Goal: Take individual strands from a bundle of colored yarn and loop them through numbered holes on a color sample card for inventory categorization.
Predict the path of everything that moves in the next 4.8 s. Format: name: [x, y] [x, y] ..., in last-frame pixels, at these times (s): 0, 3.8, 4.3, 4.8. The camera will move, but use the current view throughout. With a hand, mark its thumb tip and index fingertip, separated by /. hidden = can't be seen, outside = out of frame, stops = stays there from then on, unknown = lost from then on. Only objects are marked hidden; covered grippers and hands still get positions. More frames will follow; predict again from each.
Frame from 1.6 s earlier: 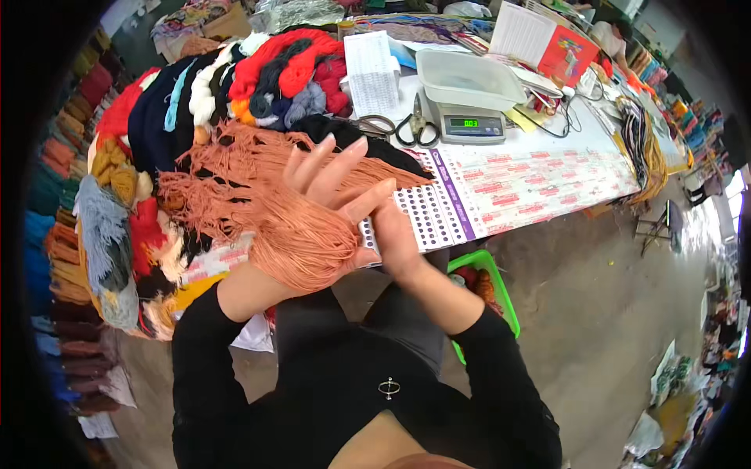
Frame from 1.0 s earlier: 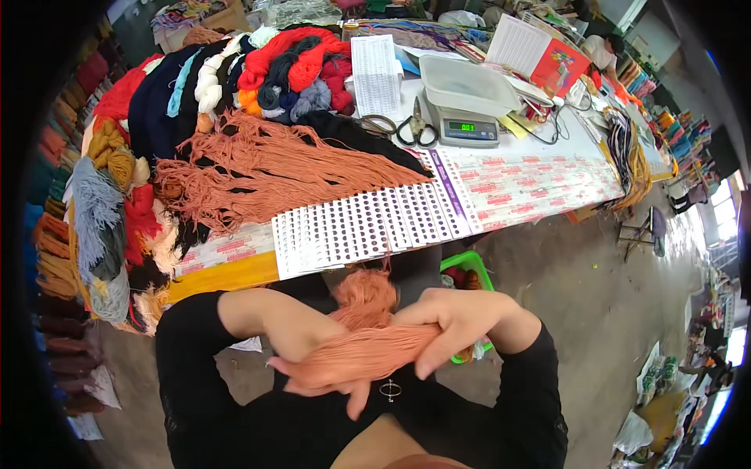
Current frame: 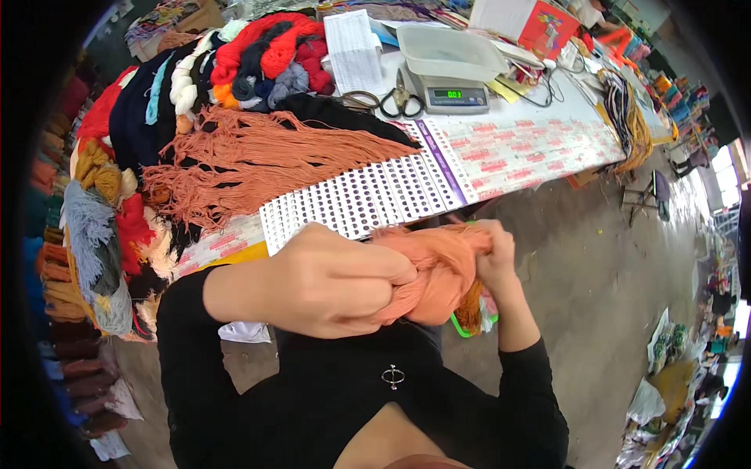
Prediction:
salmon pink yarn bundle: [431, 272] [488, 273] stops
thick light blue yarn skein: [89, 229] [505, 156] [496, 149] [496, 149]
thin light blue yarn skein: hidden [538, 154] [533, 155] [568, 163]
left hand: [380, 297]/[366, 294] [507, 141]/[498, 122] [537, 175]/[540, 160] [561, 166]/[565, 159]

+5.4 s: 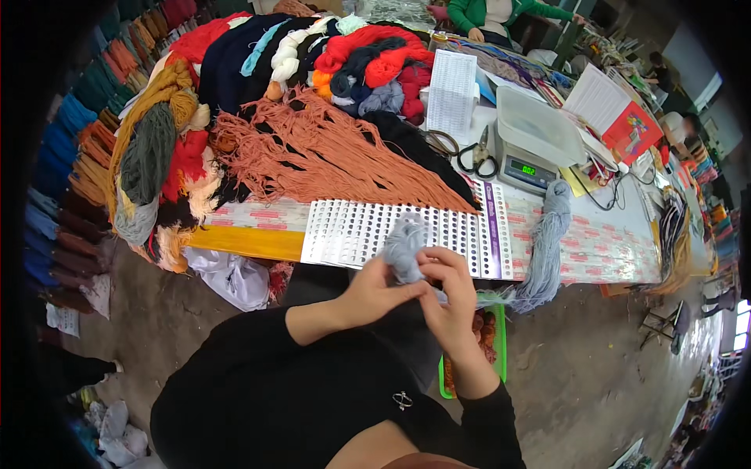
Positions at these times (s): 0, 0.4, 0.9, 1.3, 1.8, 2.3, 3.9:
thin light blue yarn skein: [406, 249] [310, 207] [230, 209] [206, 233] [209, 243] [214, 238] [229, 230]
left hand: [422, 293]/[424, 262] [327, 225]/[330, 211] [239, 235]/[234, 226] [199, 231]/[205, 236] [194, 233]/[202, 237] [191, 220]/[202, 222] [212, 226]/[215, 212]
right hand: [421, 281]/[426, 266] [337, 244]/[342, 231] [257, 239]/[255, 215] [248, 225]/[246, 222] [238, 229]/[237, 232] [244, 221]/[240, 236] [265, 207]/[258, 213]

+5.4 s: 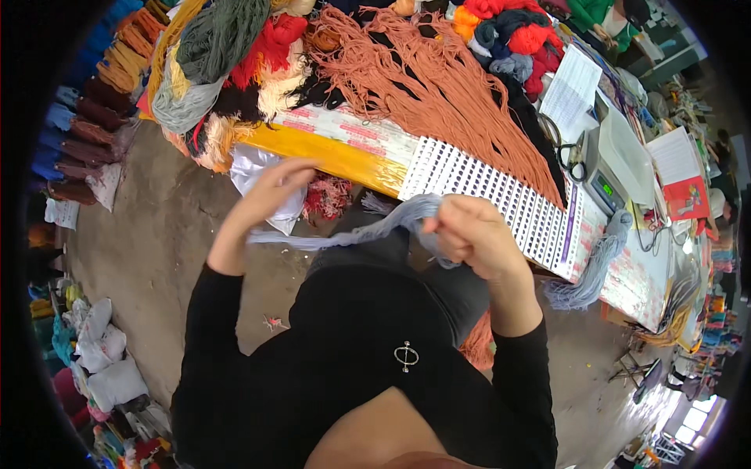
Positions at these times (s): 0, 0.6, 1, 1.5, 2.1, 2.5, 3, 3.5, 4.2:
thin light blue yarn skein: [399, 218] [425, 50] [321, 54] [376, 123] [370, 114] [377, 111] [377, 115] [375, 111] [373, 109]
right hand: [447, 206]/[429, 228] [459, 129]/[446, 147] [421, 119]/[422, 105] [432, 160]/[426, 165] [437, 169]/[431, 173] [418, 156]/[418, 159] [457, 152]/[446, 162] [461, 155]/[449, 167] [444, 163]/[435, 172]

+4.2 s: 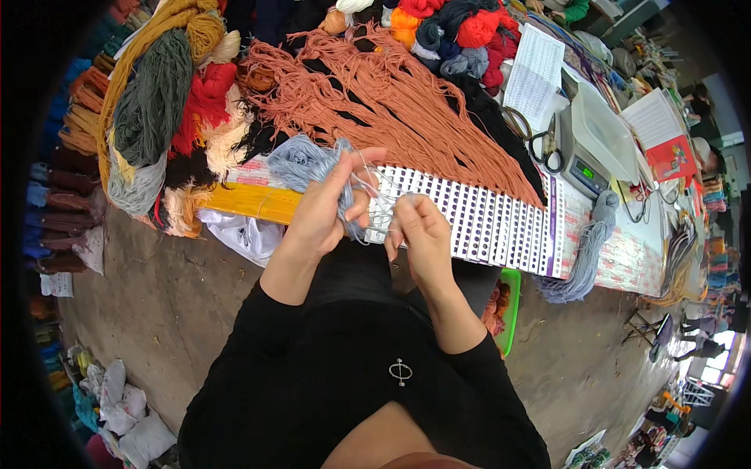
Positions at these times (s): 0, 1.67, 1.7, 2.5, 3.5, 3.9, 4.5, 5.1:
thin light blue yarn skein: [312, 166] [294, 143] [294, 142] [276, 158] [284, 168] [284, 163] [284, 152] [257, 150]
light blue yarn strands: [378, 199] [509, 219] [509, 218] [508, 222] [484, 210] [479, 208] [341, 138] [312, 129]
left hand: [342, 152]/[382, 157] [347, 88]/[358, 95] [344, 86]/[354, 91] [325, 129]/[345, 138] [374, 175]/[375, 174] [369, 166]/[371, 170] [298, 111]/[312, 111] [231, 92]/[239, 91]
right hand: [400, 207]/[393, 217] [418, 196]/[420, 196] [418, 197]/[420, 196] [421, 196]/[422, 195] [390, 168]/[392, 171] [384, 171]/[390, 168] [385, 169]/[393, 165] [371, 179]/[389, 166]

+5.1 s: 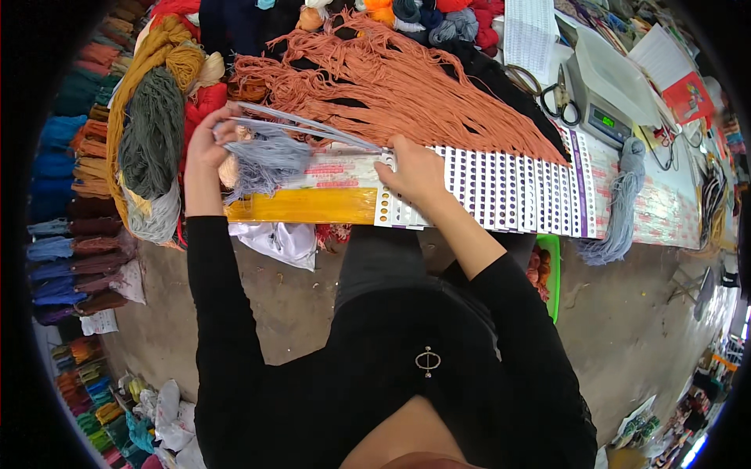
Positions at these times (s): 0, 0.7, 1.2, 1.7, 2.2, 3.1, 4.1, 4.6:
thin light blue yarn skein: [265, 158] [292, 165] [297, 166] [294, 166] [287, 172] [305, 172] [202, 170] [292, 177]
white perforated sample card: [386, 190] [367, 208] [367, 208] [367, 208] [367, 208] [367, 208] [367, 208] [384, 192]
light blue yarn strands: [311, 127] [289, 139] stops
light blue yarn strands: hidden hidden [376, 156] [385, 175] [408, 160] [394, 163] [568, 192] [514, 180]
left hand: [226, 111]/[234, 108] [349, 121]/[389, 125] [356, 128]/[392, 129] [346, 127]/[379, 128] [342, 127]/[386, 151] [295, 114]/[323, 124] [151, 103]/[174, 84] [392, 153]/[398, 161]
right hand: [382, 165]/[398, 148] [383, 159]/[380, 163] [397, 159]/[393, 165] [413, 165]/[407, 174] [449, 145]/[428, 147] [424, 168]/[423, 176] [635, 138]/[633, 128] [414, 148]/[416, 153]

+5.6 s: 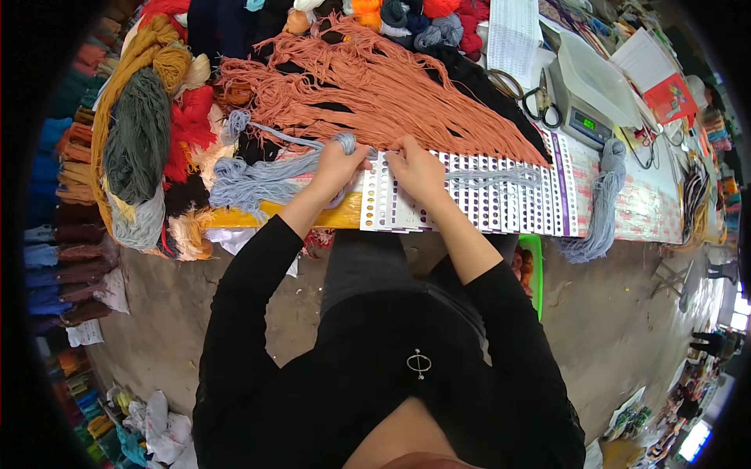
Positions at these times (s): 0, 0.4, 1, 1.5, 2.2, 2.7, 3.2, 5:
thin light blue yarn skein: [272, 178] [270, 174] [225, 161] [281, 174] [288, 172] [287, 172] [291, 177] [226, 159]
white perforated sample card: [373, 192] [375, 192] [369, 193] [371, 208] stops
light blue yarn strands: [487, 177] [453, 165] [294, 125] [271, 118] stops
left hand: [368, 147]/[366, 154] [373, 150]/[378, 151] [197, 91]/[209, 99] [356, 125]/[392, 132] [353, 122]/[396, 130] [347, 116]/[386, 144] [375, 133]/[417, 147] [72, 128]/[81, 134]
right hand: [394, 155]/[400, 149] [397, 153]/[400, 148] [377, 167]/[391, 153] [375, 161]/[373, 166] [402, 163]/[397, 172] [386, 192]/[380, 202] [382, 171]/[380, 171] [687, 198]/[684, 203]

